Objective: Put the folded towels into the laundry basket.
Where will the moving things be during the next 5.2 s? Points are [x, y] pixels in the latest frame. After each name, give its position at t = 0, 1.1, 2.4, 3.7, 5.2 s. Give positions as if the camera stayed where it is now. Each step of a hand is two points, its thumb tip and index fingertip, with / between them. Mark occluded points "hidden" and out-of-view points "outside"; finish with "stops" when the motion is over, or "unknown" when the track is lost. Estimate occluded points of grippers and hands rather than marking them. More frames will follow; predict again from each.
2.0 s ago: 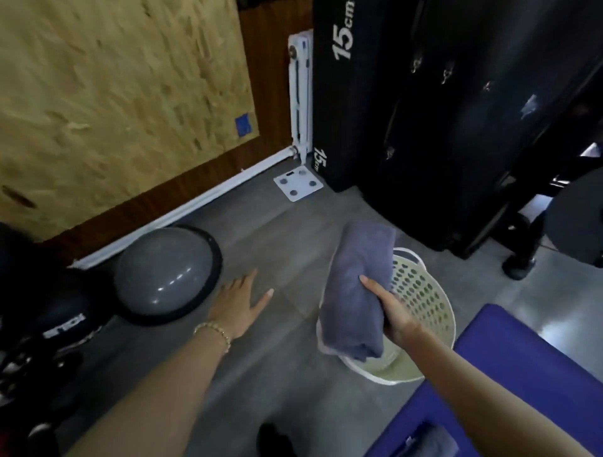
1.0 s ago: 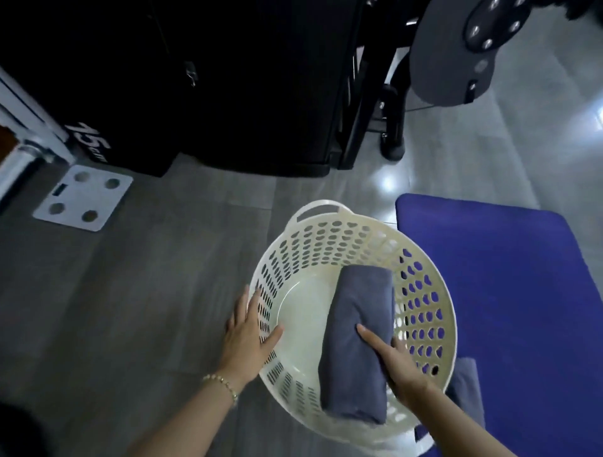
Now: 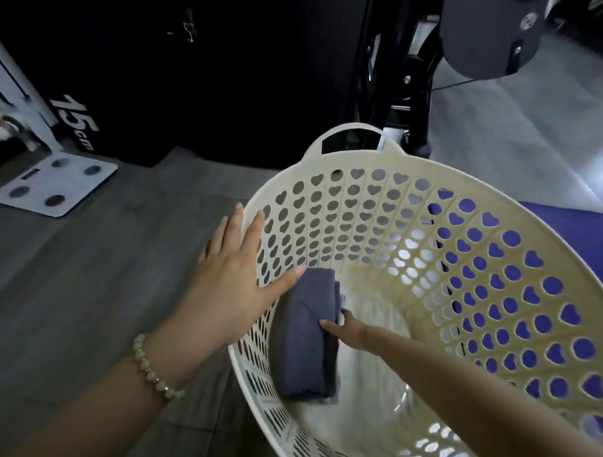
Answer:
folded purple-gray towel bundle: [310, 333] [373, 358] [373, 358] hidden hidden
folded dark gray towel: outside outside outside [331, 307] [331, 307]
left hand: [303, 264]/[260, 200] outside outside [286, 259]/[295, 231] outside
right hand: [317, 317]/[337, 308] outside outside [334, 304]/[350, 304] outside

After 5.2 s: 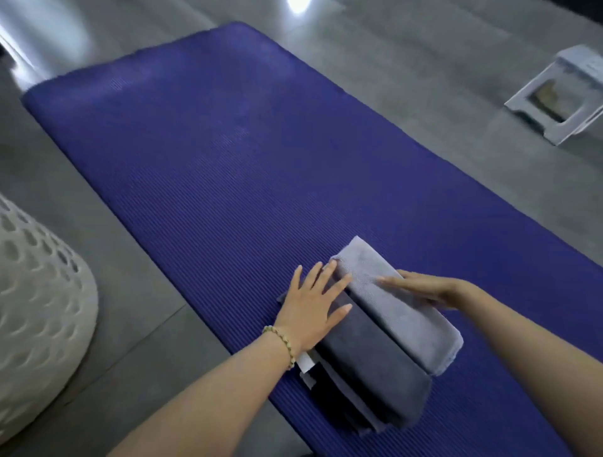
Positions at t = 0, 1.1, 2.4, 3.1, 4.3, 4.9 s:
folded light gray towel bundle: [399, 304] [344, 116] outside outside stops
stack of dark gray towels with white tags: [363, 367] [363, 367] [363, 367] [363, 367] [363, 367] [348, 366]
left hand: [350, 305]/[352, 269] [188, 123]/[189, 96] outside outside [178, 222]/[179, 175] [311, 310]/[295, 281]
right hand: [372, 281]/[371, 285] [330, 76]/[319, 115] outside outside [315, 297]/[337, 262] [321, 337]/[329, 333]

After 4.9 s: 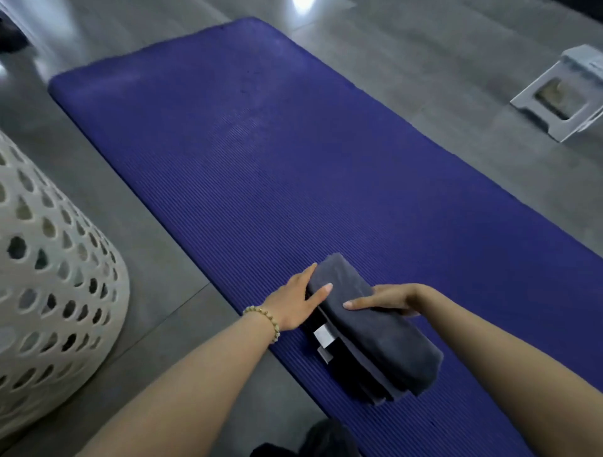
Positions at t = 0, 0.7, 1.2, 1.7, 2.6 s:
stack of dark gray towels with white tags: [372, 330] [306, 247] hidden hidden outside
left hand: [332, 286]/[314, 261] [320, 225]/[304, 219] outside unknown
right hand: [342, 311]/[345, 311] [305, 187]/[305, 187] outside unknown

